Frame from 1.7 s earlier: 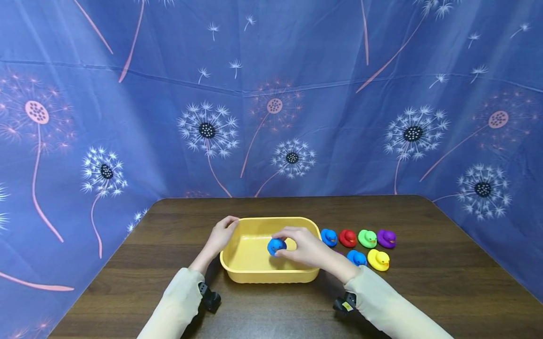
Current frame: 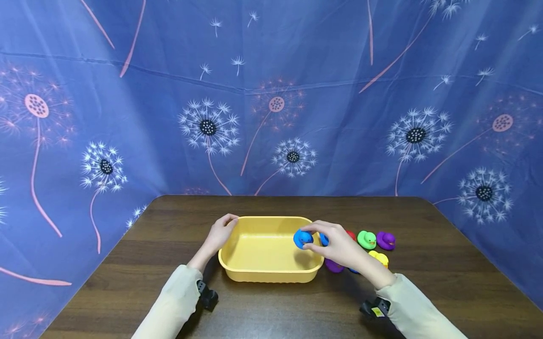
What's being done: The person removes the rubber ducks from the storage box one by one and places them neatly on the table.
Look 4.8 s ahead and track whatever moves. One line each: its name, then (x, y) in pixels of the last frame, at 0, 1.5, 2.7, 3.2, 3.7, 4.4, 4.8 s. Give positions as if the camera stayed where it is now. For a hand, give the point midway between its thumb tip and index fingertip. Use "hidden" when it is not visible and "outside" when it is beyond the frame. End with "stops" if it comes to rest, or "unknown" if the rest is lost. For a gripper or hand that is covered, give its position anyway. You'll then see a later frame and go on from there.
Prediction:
blue rubber duck: (303, 239) (321, 238) (346, 241) (360, 243) (371, 245) (388, 250) (399, 250)
right hand: (307, 242) (326, 240) (356, 244) (369, 247) (383, 248) (400, 252) (410, 253)

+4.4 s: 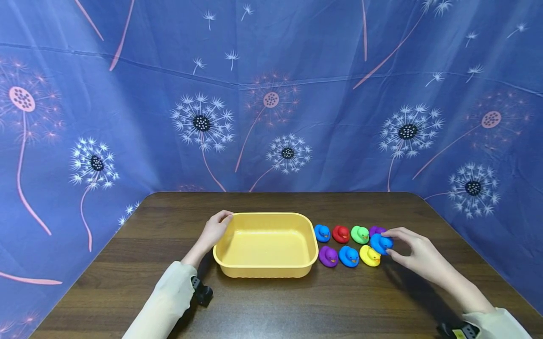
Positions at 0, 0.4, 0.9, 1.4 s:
blue rubber duck: (381, 244) (391, 245) (394, 252) (392, 255)
right hand: (392, 246) (402, 247) (404, 253) (402, 258)

